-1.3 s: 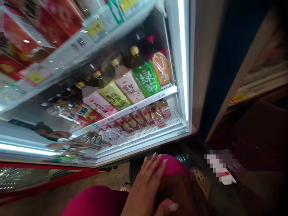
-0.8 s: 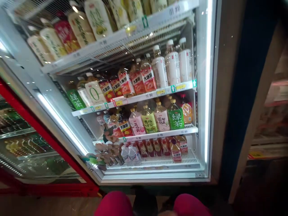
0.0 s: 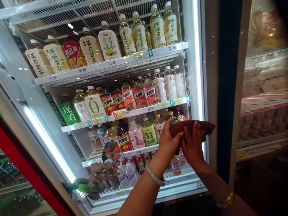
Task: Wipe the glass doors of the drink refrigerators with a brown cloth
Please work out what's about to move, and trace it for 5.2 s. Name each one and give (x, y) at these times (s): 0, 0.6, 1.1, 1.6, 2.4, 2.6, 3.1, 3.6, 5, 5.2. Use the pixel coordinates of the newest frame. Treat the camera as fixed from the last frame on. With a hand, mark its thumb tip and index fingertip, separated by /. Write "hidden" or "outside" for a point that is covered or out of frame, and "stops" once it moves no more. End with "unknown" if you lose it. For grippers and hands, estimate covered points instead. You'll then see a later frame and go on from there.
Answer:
brown cloth: (190, 129) (188, 134) (186, 137) (186, 140) (180, 135) (182, 142) (174, 141) (168, 143) (166, 144) (166, 136)
left hand: (183, 134)/(176, 120) (162, 140)/(157, 126) (164, 139)/(159, 126) (164, 141)/(159, 127) (158, 143)/(154, 130) (152, 142)/(147, 130) (143, 143)/(141, 131) (137, 148)/(133, 136) (139, 148)/(135, 137) (139, 148)/(135, 137)
right hand: (183, 139)/(186, 128) (171, 137)/(179, 124) (173, 143)/(170, 131) (175, 146)/(171, 135) (168, 138)/(171, 124) (169, 147)/(164, 137) (161, 145)/(159, 133) (157, 146)/(155, 134) (157, 148)/(154, 142) (158, 140)/(157, 132)

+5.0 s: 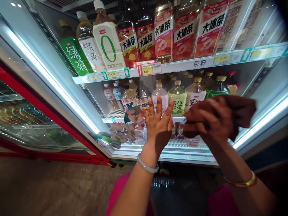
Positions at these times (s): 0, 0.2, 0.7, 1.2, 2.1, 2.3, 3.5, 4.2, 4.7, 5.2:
brown cloth: (220, 118) (231, 106) (223, 106) (207, 108) (169, 106) (165, 117) (162, 106) (139, 119) (131, 121) (132, 122)
left hand: (167, 115)/(172, 100) (169, 115)/(173, 99) (166, 115)/(167, 99) (158, 115)/(157, 99) (142, 115)/(140, 100) (143, 116)/(140, 100) (136, 116)/(135, 100) (117, 116)/(105, 100) (108, 119)/(97, 104) (110, 118)/(102, 102)
right hand: (197, 120)/(199, 111) (205, 111)/(212, 97) (199, 111)/(205, 97) (188, 113)/(194, 95) (158, 112)/(159, 96) (153, 124)/(146, 112) (152, 112)/(149, 96) (131, 123)/(120, 112) (125, 125)/(112, 115) (127, 125)/(114, 115)

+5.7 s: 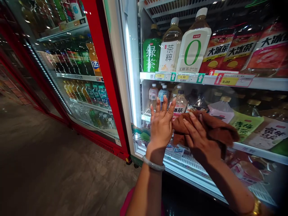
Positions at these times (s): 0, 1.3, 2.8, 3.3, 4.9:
brown cloth: (205, 131) (186, 112) (177, 110) (177, 108) (157, 122)
left hand: (168, 116)/(176, 98) (156, 115)/(156, 97) (148, 114)/(149, 96) (147, 116)/(147, 94) (154, 106)/(147, 102)
right hand: (186, 132)/(185, 119) (167, 118)/(164, 102) (159, 114)/(153, 99) (160, 113)/(152, 98) (159, 115)/(160, 89)

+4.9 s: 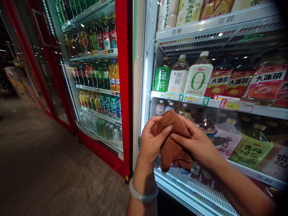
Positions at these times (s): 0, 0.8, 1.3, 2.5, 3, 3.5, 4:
brown cloth: (173, 138) (183, 96) (177, 93) outside outside outside outside
left hand: (171, 124)/(163, 120) (167, 119)/(163, 100) (174, 113)/(164, 92) (282, 108)/(261, 69) (278, 106)/outside (273, 106)/outside (281, 107)/(284, 78)
right hand: (174, 132)/(176, 110) (173, 114)/(174, 94) (177, 108)/(172, 96) (268, 109)/outside outside outside outside

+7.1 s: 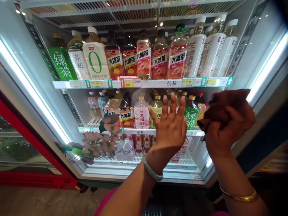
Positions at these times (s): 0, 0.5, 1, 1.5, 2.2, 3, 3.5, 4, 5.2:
brown cloth: (224, 108) (210, 110) (194, 105) (206, 108) (197, 114) (207, 107) (202, 106) (199, 105) (178, 120)
left hand: (182, 119)/(183, 98) (184, 120)/(183, 98) (220, 134)/(209, 103) (214, 127)/(229, 105) (203, 126)/(221, 110) (215, 124)/(228, 106) (212, 122)/(226, 103) (207, 120)/(221, 101) (184, 130)/(198, 115)
right hand: (210, 121)/(222, 107) (194, 125)/(205, 110) unknown

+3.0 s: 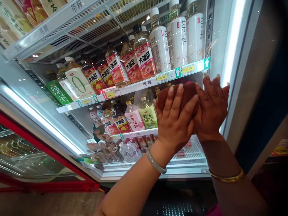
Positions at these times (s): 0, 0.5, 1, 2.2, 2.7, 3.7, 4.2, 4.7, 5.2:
brown cloth: (178, 102) (171, 102) (166, 103) (151, 120) (154, 127) (156, 127) (157, 122) (150, 117) (134, 119)
left hand: (191, 117)/(194, 97) (186, 115)/(188, 95) (180, 115)/(182, 95) (162, 128)/(165, 113) (165, 133)/(166, 123) (170, 137)/(166, 123) (166, 131)/(166, 116) (163, 128)/(161, 112) (146, 128)/(144, 113)
right hand: (198, 100)/(195, 84) (195, 102)/(194, 84) (190, 102)/(189, 84) (172, 110)/(167, 94) (172, 110)/(167, 95) (173, 110)/(167, 94) (172, 110)/(167, 95) (163, 112)/(158, 98) (150, 121)/(140, 108)

